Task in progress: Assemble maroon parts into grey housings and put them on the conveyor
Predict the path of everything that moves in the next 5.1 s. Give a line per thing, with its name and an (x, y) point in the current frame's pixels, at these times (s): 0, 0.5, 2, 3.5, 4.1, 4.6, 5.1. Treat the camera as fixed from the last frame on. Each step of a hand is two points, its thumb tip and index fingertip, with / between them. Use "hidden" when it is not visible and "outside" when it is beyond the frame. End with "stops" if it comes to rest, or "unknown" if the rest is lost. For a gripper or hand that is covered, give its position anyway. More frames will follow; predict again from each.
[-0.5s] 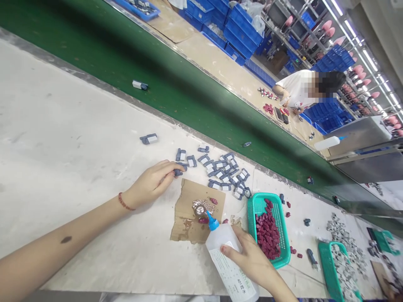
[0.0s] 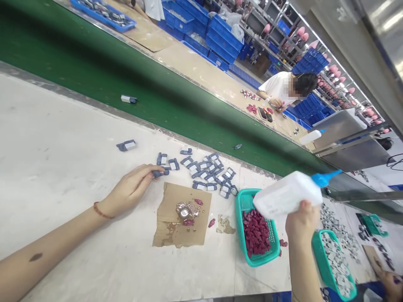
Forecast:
white glue bottle with blue nozzle: (290, 195) (277, 181) stops
grey housing with white label: (157, 174) (157, 174) (197, 164) (186, 190) (191, 201) (193, 203) (206, 168)
small maroon plastic part: hidden hidden (256, 214) (192, 204) (200, 204) (197, 206) (205, 170)
left hand: (153, 173)/(163, 173) (159, 163)/(161, 161) (191, 157)/(189, 157) (189, 191)/(191, 194) (193, 207)/(197, 198) (195, 208)/(198, 201) (202, 173)/(202, 166)
right hand: (299, 197)/(292, 188) (279, 182)/(285, 177) (260, 210)/(254, 206) (196, 202)/(194, 211) (206, 199)/(203, 204) (200, 204)/(196, 206) (242, 206)/(237, 205)

